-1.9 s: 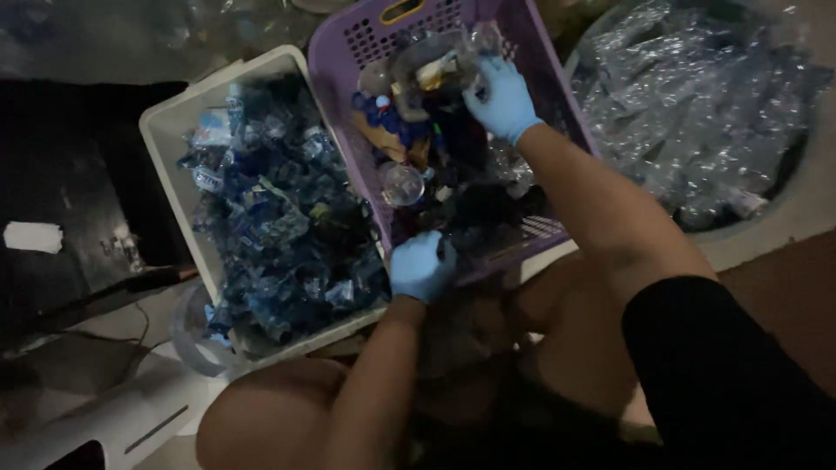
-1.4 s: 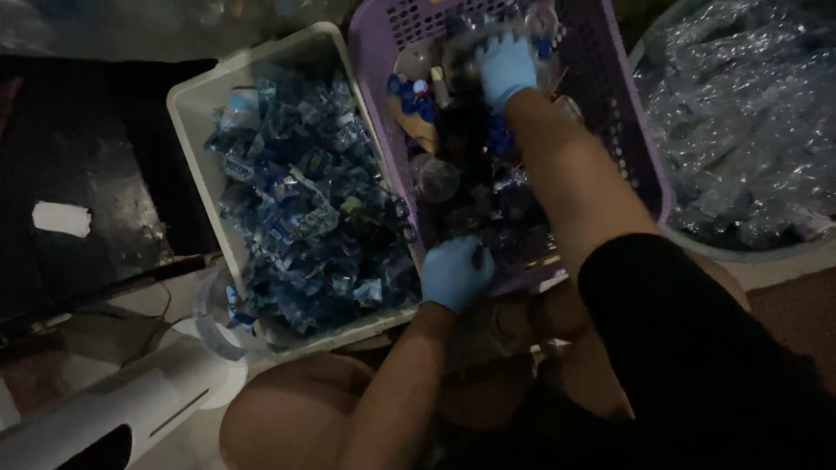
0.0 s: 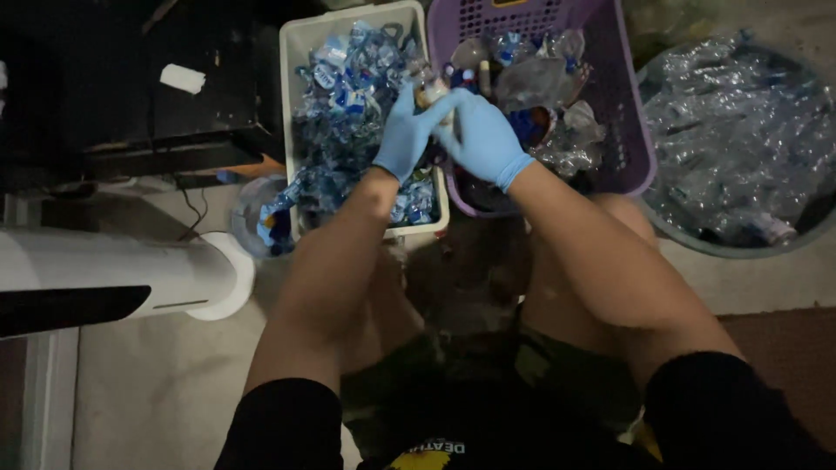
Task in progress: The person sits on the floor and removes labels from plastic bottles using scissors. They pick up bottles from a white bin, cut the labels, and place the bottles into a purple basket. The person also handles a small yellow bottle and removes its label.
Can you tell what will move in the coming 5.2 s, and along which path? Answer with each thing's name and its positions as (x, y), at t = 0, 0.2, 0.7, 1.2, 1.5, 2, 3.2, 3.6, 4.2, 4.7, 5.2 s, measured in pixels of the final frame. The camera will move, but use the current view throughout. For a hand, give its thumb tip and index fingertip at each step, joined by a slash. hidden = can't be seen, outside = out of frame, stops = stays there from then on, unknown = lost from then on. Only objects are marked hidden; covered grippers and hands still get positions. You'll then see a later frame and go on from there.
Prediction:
small clear plastic bottle: (432, 95) (387, 123) (364, 88) (347, 80) (350, 78) (322, 75) (320, 63) (321, 62) (325, 68) stops
dark-handled scissors: hidden hidden hidden (431, 146) (435, 121) (411, 135) (410, 142) (411, 146) stops
printed plastic bottle label: (435, 99) (396, 131) (368, 90) (351, 84) (354, 81) (331, 80) (329, 70) (328, 69) (328, 75) stops
left hand: (447, 97)/(445, 89) (388, 98)/(377, 90) (333, 67)/(356, 62) (300, 77)/(346, 52) (334, 81)/(343, 49) (324, 65)/(317, 49) (330, 62)/(314, 45) (332, 61)/(309, 42) (338, 79)/(320, 38) (306, 77)/(325, 55) (303, 79)/(316, 54)
right hand: (434, 134)/(441, 119) (418, 175)/(412, 127) (439, 145)/(438, 148) (464, 161)/(457, 150) (431, 139)/(428, 120) (417, 152)/(404, 152) (419, 163)/(402, 156) (418, 167)/(405, 161) (414, 162)/(418, 175) (418, 175)/(407, 165) (417, 172)/(408, 167)

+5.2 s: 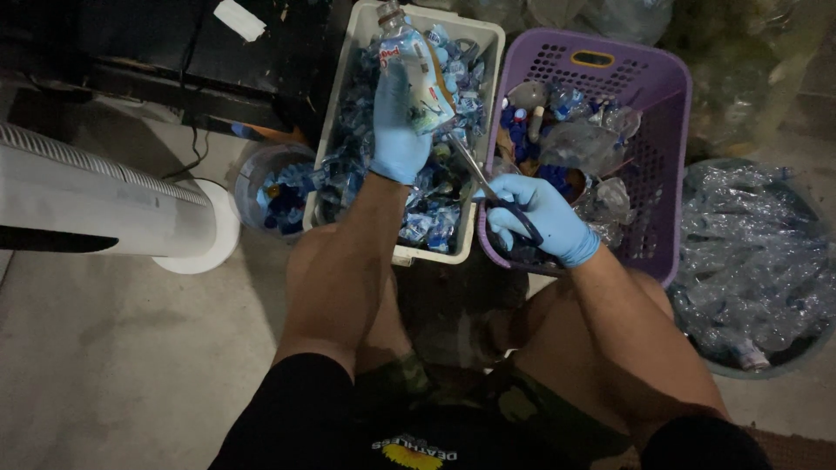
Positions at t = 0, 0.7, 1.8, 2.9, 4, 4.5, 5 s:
small clear plastic bottle: (417, 72) (417, 73) (421, 76) (423, 79) (421, 78) (439, 96) (416, 79)
dark-handled scissors: (487, 189) (489, 188) (490, 183) (492, 194) (490, 193) (500, 184) (505, 155)
printed plastic bottle label: (421, 82) (421, 84) (425, 87) (429, 90) (426, 88) (444, 106) (423, 90)
left hand: (391, 73)/(413, 51) (401, 74)/(417, 51) (396, 78)/(420, 54) (406, 79)/(411, 56) (398, 97)/(392, 71) (415, 101)/(425, 82) (390, 88)/(386, 68)
right hand: (484, 213)/(475, 205) (488, 214)/(477, 209) (490, 212)/(479, 205) (489, 217)/(474, 211) (489, 218)/(476, 209) (490, 199)/(476, 191) (497, 177)/(507, 141)

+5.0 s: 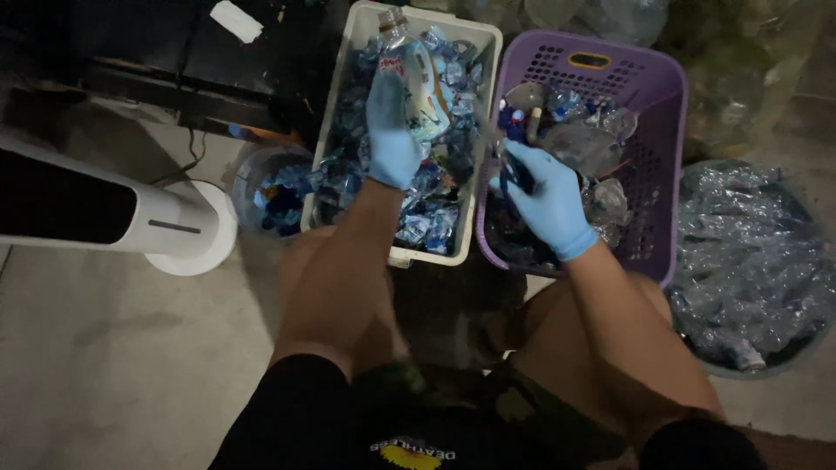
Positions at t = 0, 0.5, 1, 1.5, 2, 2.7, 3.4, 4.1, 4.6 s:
small clear plastic bottle: (414, 81) (410, 77) (411, 77) (411, 75) (407, 75) (457, 107) (470, 113) (463, 115) (470, 118)
dark-handled scissors: (503, 157) (491, 164) (492, 164) (491, 166) (463, 200) hidden hidden hidden hidden
printed plastic bottle label: (421, 91) (416, 87) (418, 88) (417, 87) (413, 87) (459, 117) (470, 123) stops
left hand: (388, 90)/(384, 70) (382, 73)/(407, 52) (385, 77)/(398, 61) (384, 74)/(403, 52) (388, 85)/(388, 62) (450, 99)/(452, 74) (469, 110)/(471, 86) (440, 97)/(476, 99) (447, 93)/(494, 106)
right hand: (496, 179)/(505, 143) (503, 183)/(498, 148) (505, 187)/(499, 151) (497, 186)/(495, 156) (485, 200)/(482, 204) (480, 166)/(486, 148) (488, 165)/(490, 173) (510, 146)/(508, 157) (500, 153)/(500, 160)

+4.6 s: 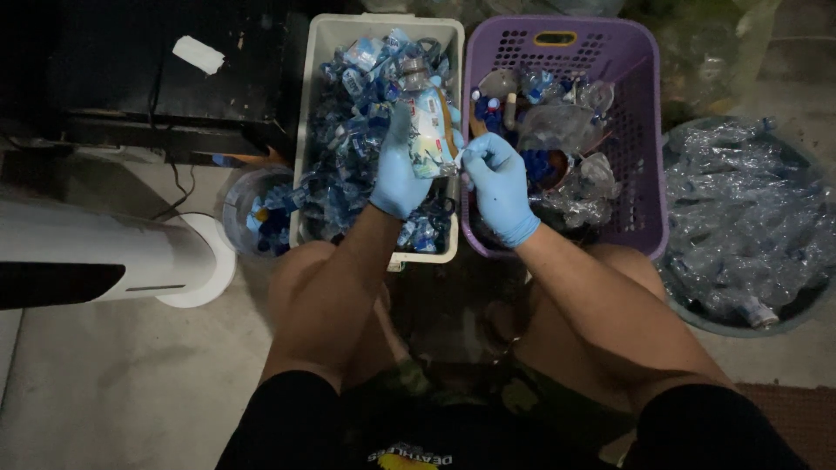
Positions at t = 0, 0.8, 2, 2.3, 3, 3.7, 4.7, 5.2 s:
small clear plastic bottle: (428, 120) (427, 121) (454, 134) (496, 109) (491, 108) (496, 100) (498, 111) (506, 116)
printed plastic bottle label: (431, 131) (431, 133) (455, 143) (494, 110) (491, 119) (494, 107) (483, 120) (484, 120)
left hand: (401, 99)/(451, 104) (416, 140)/(408, 110) (446, 117)/(447, 111) (487, 162)/(477, 129) (470, 146)/(484, 147) (450, 135)/(459, 135) (444, 124)/(445, 124) (463, 138)/(465, 134)
right hand: (465, 150)/(465, 157) (449, 161)/(459, 162) (460, 140)/(464, 125) (493, 98)/(490, 96) (495, 120)/(490, 98) (501, 111)/(515, 76) (476, 125)/(501, 98) (480, 128)/(503, 109)

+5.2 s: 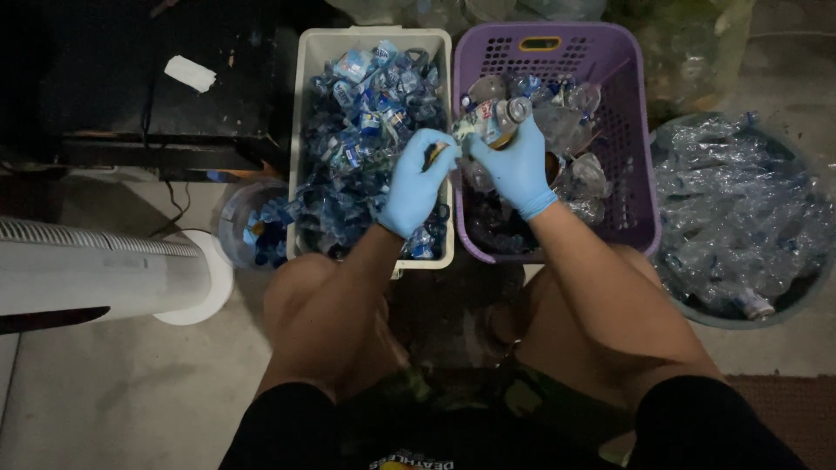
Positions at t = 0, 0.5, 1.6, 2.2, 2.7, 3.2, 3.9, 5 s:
small clear plastic bottle: (494, 121) (489, 121) (483, 130) (482, 125) (489, 127) (483, 131) (489, 139) (490, 130)
printed plastic bottle label: (473, 127) (467, 133) (479, 131) (475, 132) (480, 134) (451, 159) (458, 170) (456, 152)
left hand: (453, 145)/(454, 141) (458, 150)/(444, 137) (460, 152)/(455, 147) (454, 159)/(456, 142) (459, 152)/(455, 147) (444, 145)/(442, 148) (472, 164)/(474, 153) (460, 151)/(460, 142)
right hand: (469, 134)/(491, 115) (468, 138)/(488, 108) (468, 140)/(484, 106) (463, 135)/(488, 109) (462, 143)/(491, 110) (465, 137)/(490, 110) (490, 105)/(524, 101) (471, 120)/(492, 97)

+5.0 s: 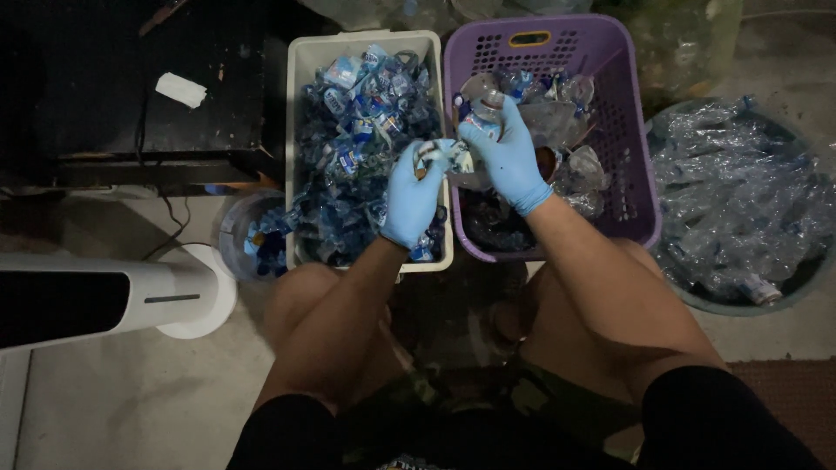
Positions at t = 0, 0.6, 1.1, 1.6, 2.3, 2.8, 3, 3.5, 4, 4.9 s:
small clear plastic bottle: (479, 131) (480, 154) (484, 144) (475, 149) (478, 145) (470, 149) (472, 144) (470, 148) (461, 152) (466, 153)
printed plastic bottle label: (447, 154) (458, 171) (453, 167) (440, 164) (435, 159) (433, 161) (431, 159) (425, 156) stops
left hand: (451, 153)/(451, 144) (465, 162)/(461, 156) (459, 177)/(449, 143) (460, 162)/(458, 157) (445, 159)/(436, 148) (457, 160)/(447, 147) (448, 153)/(442, 144) (437, 150)/(433, 140) (441, 156)/(430, 142) (445, 156)/(440, 149)
right hand: (460, 122)/(480, 98) (467, 132)/(468, 116) (476, 122)/(476, 107) (471, 142)/(466, 110) (458, 146)/(475, 114) (466, 146)/(471, 106) (461, 144)/(460, 106) (461, 137)/(467, 109) (448, 150)/(448, 105) (446, 149)/(453, 122)

